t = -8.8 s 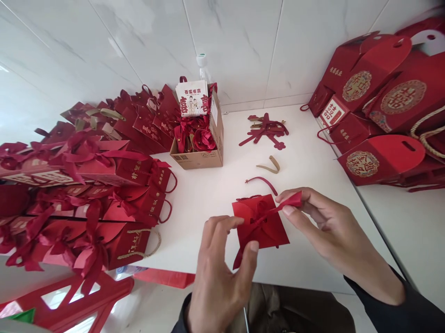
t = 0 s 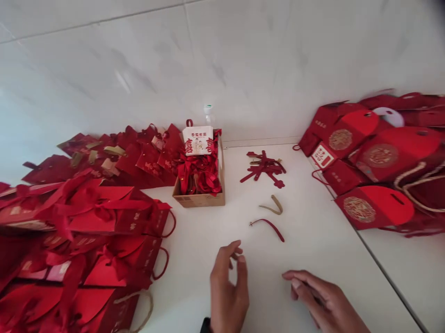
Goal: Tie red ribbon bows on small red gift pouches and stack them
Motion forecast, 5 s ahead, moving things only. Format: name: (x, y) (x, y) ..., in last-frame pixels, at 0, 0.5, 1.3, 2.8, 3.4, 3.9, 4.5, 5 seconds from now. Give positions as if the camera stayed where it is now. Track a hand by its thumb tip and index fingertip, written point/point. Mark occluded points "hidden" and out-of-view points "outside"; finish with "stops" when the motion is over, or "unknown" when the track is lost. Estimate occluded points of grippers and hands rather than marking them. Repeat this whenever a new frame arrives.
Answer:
red gift pouch with gold emblem: (374, 207) (373, 203) (306, 270) (298, 275) stops
dark red strap with gold stud: (270, 225) (268, 223) (230, 228) (277, 324) (275, 332) (264, 318) (265, 309) (259, 321)
left hand: (234, 256)/(237, 244) (249, 223)/(255, 220) (225, 237)/(228, 235) outside outside (252, 326)/(256, 329) (263, 326)/(263, 325) outside
right hand: (299, 270)/(289, 271) (372, 206)/(397, 194) (299, 290)/(293, 275) outside outside unknown

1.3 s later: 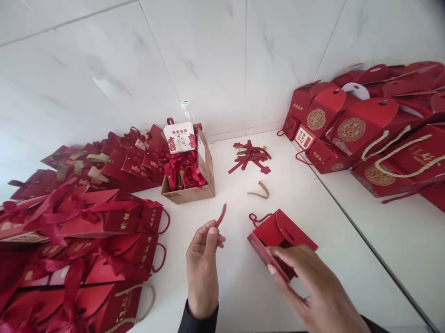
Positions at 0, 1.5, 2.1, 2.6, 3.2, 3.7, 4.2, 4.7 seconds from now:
dark red strap with gold stud: (220, 218) (255, 295) (254, 303) (246, 293) (244, 286) (241, 300) (245, 313) (254, 327)
left hand: (212, 226)/(217, 224) (243, 314)/(241, 307) (241, 310)/(244, 312) (228, 294)/(237, 298) (233, 291)/(241, 294) (227, 302)/(233, 307) (233, 314)/(241, 313) (242, 327)/(247, 328)
right hand: (277, 261)/(271, 249) (244, 299)/(248, 314) (242, 296)/(254, 324) unknown

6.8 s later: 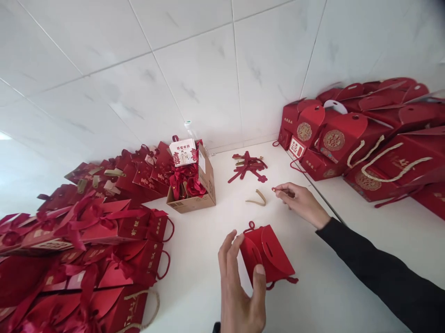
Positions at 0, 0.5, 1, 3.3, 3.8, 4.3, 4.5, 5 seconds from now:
dark red strap with gold stud: (282, 191) (264, 181) (279, 188) stops
red satin ribbon: hidden hidden hidden hidden hidden (322, 293) (305, 288) (307, 285)
left hand: (252, 263)/(241, 236) (199, 226)/(197, 214) (175, 173)/(169, 170) unknown
right hand: (273, 190)/(273, 192) (256, 188)/(254, 188) (274, 207)/(274, 206) unknown

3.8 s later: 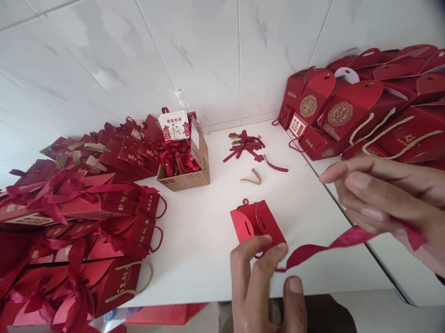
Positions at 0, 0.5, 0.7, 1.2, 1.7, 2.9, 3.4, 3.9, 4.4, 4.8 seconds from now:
red satin ribbon: hidden (313, 260) (296, 256) (297, 254) (300, 252) (293, 255) (282, 256) (277, 266) stops

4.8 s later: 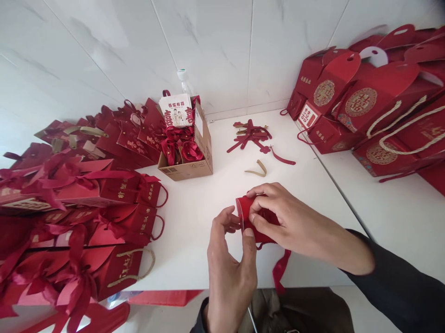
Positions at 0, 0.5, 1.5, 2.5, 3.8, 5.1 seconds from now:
red gift pouch with gold emblem: (259, 219) (260, 220) (261, 218) (248, 226) (256, 238) (266, 248)
red satin ribbon: (283, 260) (283, 259) (253, 219) (226, 229) (249, 240) (284, 277)
left hand: (244, 228)/(235, 211) (239, 216)/(242, 221) (200, 223)/(206, 222) (161, 226)/(162, 213) (210, 234)/(223, 235) (280, 265)/(288, 270)
right hand: (250, 213)/(255, 224) (250, 210)/(252, 217) (289, 225)/(284, 221) (284, 251)/(284, 257) (272, 239)/(271, 233) (297, 288)/(268, 260)

